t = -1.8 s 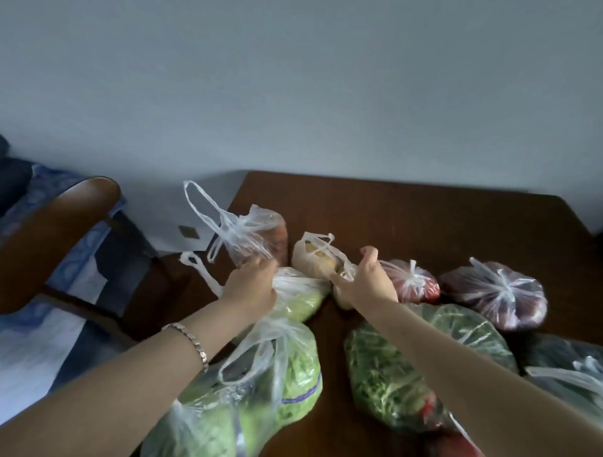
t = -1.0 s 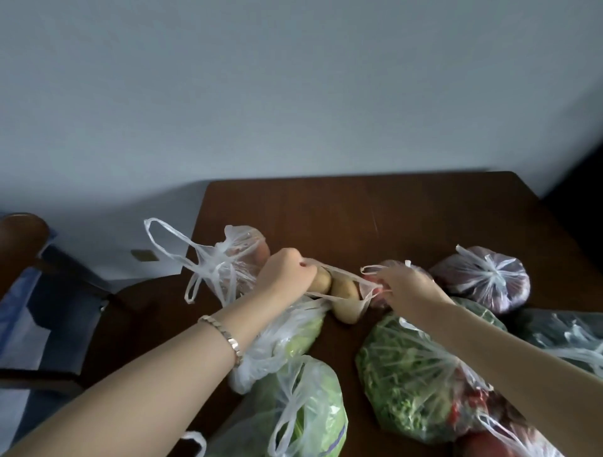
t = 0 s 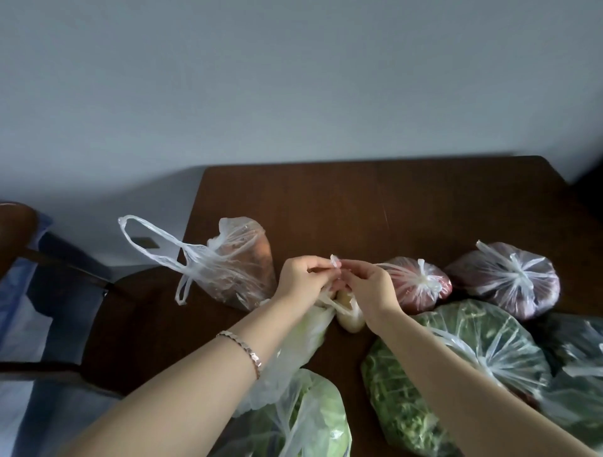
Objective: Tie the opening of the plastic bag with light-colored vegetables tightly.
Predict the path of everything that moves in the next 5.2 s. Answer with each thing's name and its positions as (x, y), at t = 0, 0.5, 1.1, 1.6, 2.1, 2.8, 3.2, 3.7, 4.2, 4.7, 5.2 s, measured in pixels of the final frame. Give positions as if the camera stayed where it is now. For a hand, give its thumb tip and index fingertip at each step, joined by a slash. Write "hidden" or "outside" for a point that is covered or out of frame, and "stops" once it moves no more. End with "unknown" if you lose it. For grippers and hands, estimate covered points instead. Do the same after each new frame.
small plastic bag of potatoes: (343, 305) (341, 308) (343, 310) (344, 310) (337, 305) (334, 296) (343, 300) (331, 291) stops
left hand: (338, 272)/(338, 265) (344, 284)/(340, 286) (341, 288)/(329, 295) (342, 284)/(342, 291) (325, 274)/(320, 282) (310, 253)/(317, 264) (329, 271)/(346, 282) (311, 263)/(328, 275) (334, 262)/(343, 260) (310, 284)/(320, 283) (332, 288)/(331, 298)
right hand: (342, 269)/(333, 264) (339, 279)/(331, 289) (346, 271)/(346, 282) (341, 302)/(337, 289) (341, 290)/(342, 309) (356, 289)/(345, 295) (353, 264)/(347, 264) (329, 283)/(321, 285) (321, 289)/(314, 296) (332, 284)/(326, 287) (332, 284)/(330, 287)

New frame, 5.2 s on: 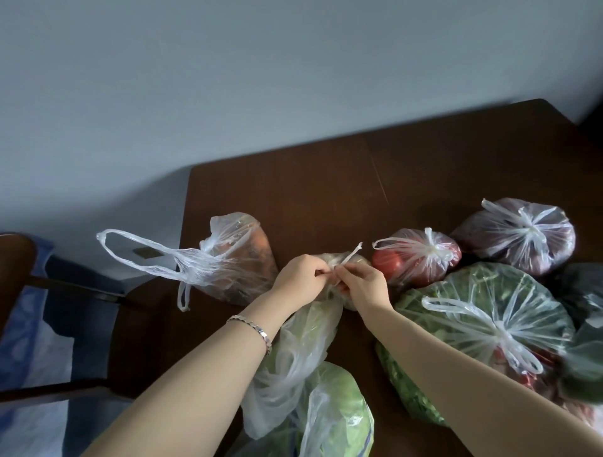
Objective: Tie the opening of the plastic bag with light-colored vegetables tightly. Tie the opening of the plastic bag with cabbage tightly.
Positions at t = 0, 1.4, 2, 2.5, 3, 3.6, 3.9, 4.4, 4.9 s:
small plastic bag of potatoes: (334, 276) (333, 275) (335, 274) (332, 289) stops
plastic bag of pale green vegetables: (307, 335) (307, 335) (307, 335) (291, 346) (288, 351) (291, 399) (320, 374) (332, 372) (318, 360)
left hand: (335, 272)/(336, 282) (325, 275)/(330, 273) (308, 273)/(314, 273) (297, 297)/(278, 312) (250, 385)/(202, 392) (277, 291)/(311, 283) (324, 348)/(334, 330) (358, 343)/(348, 340) (325, 339)/(322, 349)
right hand: (335, 268)/(333, 271) (333, 285)/(331, 281) (340, 305)/(339, 312) (296, 328)/(294, 302) (339, 294)/(348, 322) (404, 286)/(420, 342) (375, 298)/(352, 320) (342, 337)/(353, 382) (336, 332)/(323, 333)

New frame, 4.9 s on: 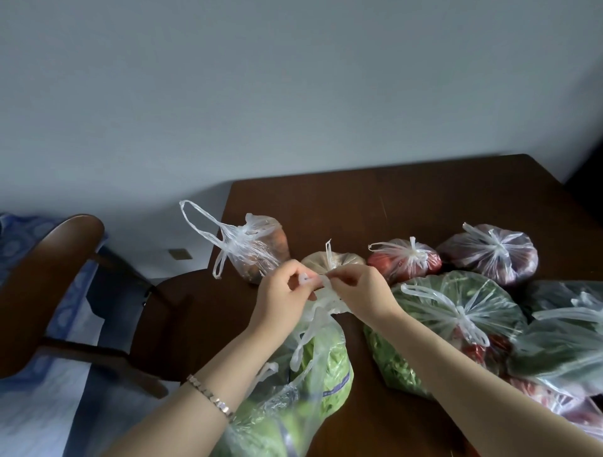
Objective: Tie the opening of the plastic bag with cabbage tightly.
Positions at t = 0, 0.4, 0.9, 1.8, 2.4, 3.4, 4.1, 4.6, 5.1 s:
plastic bag of pale green vegetables: (314, 307) (315, 307) (294, 310) (293, 312) (291, 318) (294, 321) (298, 320) (302, 315) (296, 321)
left hand: (319, 277)/(316, 282) (321, 272)/(325, 279) (239, 295)/(237, 287) (304, 261)/(317, 286) (313, 239)/(328, 247) (311, 295)/(311, 302) (319, 296)/(310, 306) (304, 290)/(302, 298) (305, 296)/(309, 304)
right hand: (327, 279)/(318, 277) (340, 279)/(333, 282) (375, 280)/(383, 294) (304, 280)/(299, 290) (294, 312)/(313, 316) (297, 300)/(316, 274) (307, 301)/(307, 297) (307, 298)/(308, 293) (307, 301)/(300, 293)

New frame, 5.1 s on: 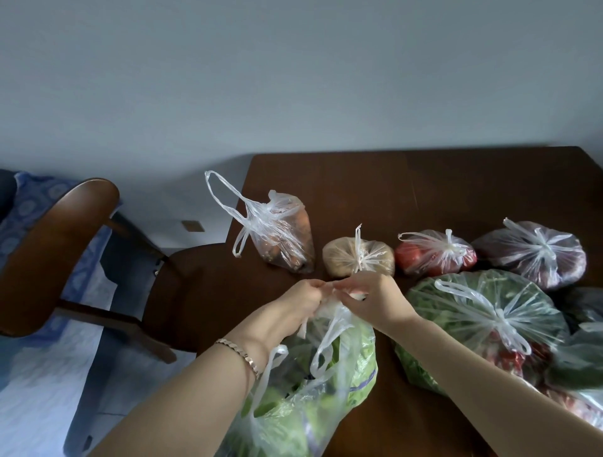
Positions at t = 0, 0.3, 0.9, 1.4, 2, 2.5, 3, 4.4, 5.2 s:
plastic bag of pale green vegetables: (321, 309) (322, 313) (326, 308) (323, 311) (324, 297) stops
plastic bag of two cabbages: (301, 386) (301, 386) (301, 386) (301, 386) (301, 386) (302, 409) (354, 390) (355, 389) (349, 386)
left hand: (333, 284)/(337, 294) (333, 293)/(334, 298) (337, 278)/(334, 297) (339, 279)/(336, 298) (310, 260)/(300, 283) (291, 372)/(279, 379) (300, 266)/(300, 275) (381, 327)/(382, 317) (356, 307)/(358, 315)
right hand: (336, 290)/(329, 282) (339, 291)/(335, 292) (347, 286)/(343, 289) (350, 303)/(352, 303) (333, 357)/(321, 313) (360, 279)/(379, 291) (426, 289)/(455, 310) (372, 328)/(372, 338) (365, 334)/(354, 327)

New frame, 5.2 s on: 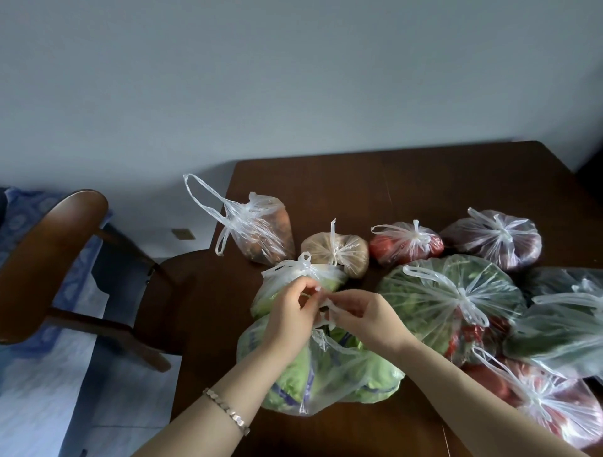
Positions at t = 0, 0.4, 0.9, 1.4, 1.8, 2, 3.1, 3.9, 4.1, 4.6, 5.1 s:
left hand: (324, 289)/(324, 295) (322, 289)/(323, 301) (301, 287)/(296, 293) (298, 294)/(295, 305) (294, 292)/(294, 305) (327, 297)/(324, 304) (312, 313)/(305, 311) (331, 317)/(331, 311) (334, 312)/(326, 316) (335, 318)/(321, 324) (329, 308)/(324, 309)
right hand: (330, 312)/(320, 306) (333, 317)/(326, 312) (343, 354)/(354, 368) (321, 305)/(313, 315) (324, 302)/(311, 315) (317, 312)/(319, 327) (322, 308)/(323, 325) (330, 300)/(327, 310) (322, 305)/(327, 299) (323, 317)/(315, 311) (319, 315)/(327, 310)

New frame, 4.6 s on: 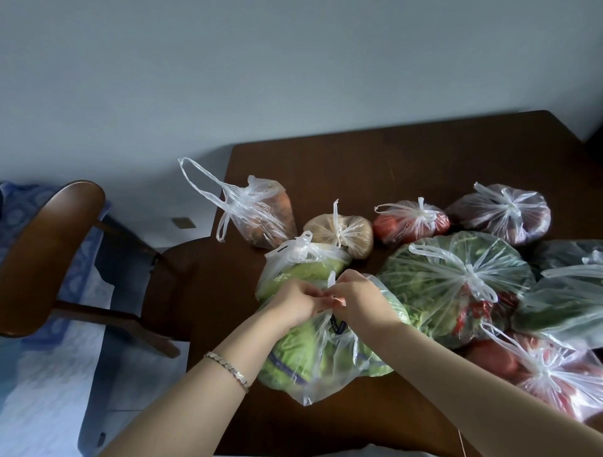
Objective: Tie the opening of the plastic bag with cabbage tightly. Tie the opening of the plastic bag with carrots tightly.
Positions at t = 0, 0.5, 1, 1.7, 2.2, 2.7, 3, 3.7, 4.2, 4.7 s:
plastic bag of two cabbages: (328, 341) (326, 341) (326, 340) (326, 342) (330, 323) stops
plastic bag of carrots: (262, 213) (262, 213) (262, 213) (262, 213) (262, 213) (245, 214) (255, 210) (258, 219) (250, 241) (254, 247)
left hand: (341, 300)/(327, 306) (335, 290)/(329, 292) (337, 290)/(337, 286) (327, 295)/(326, 297) (294, 268)/(295, 276) (224, 231)/(217, 213) (238, 226)/(235, 216) (237, 213)/(236, 218) (211, 210)/(209, 228) (226, 196)/(239, 210)
right hand: (329, 299)/(320, 294) (325, 297)/(333, 292) (329, 300)/(320, 291) (326, 296)/(330, 294) (317, 281)/(323, 283) (207, 203)/(226, 172) (251, 174)/(246, 190) (251, 167)/(244, 189) (289, 168)/(283, 183) (287, 212)/(275, 211)

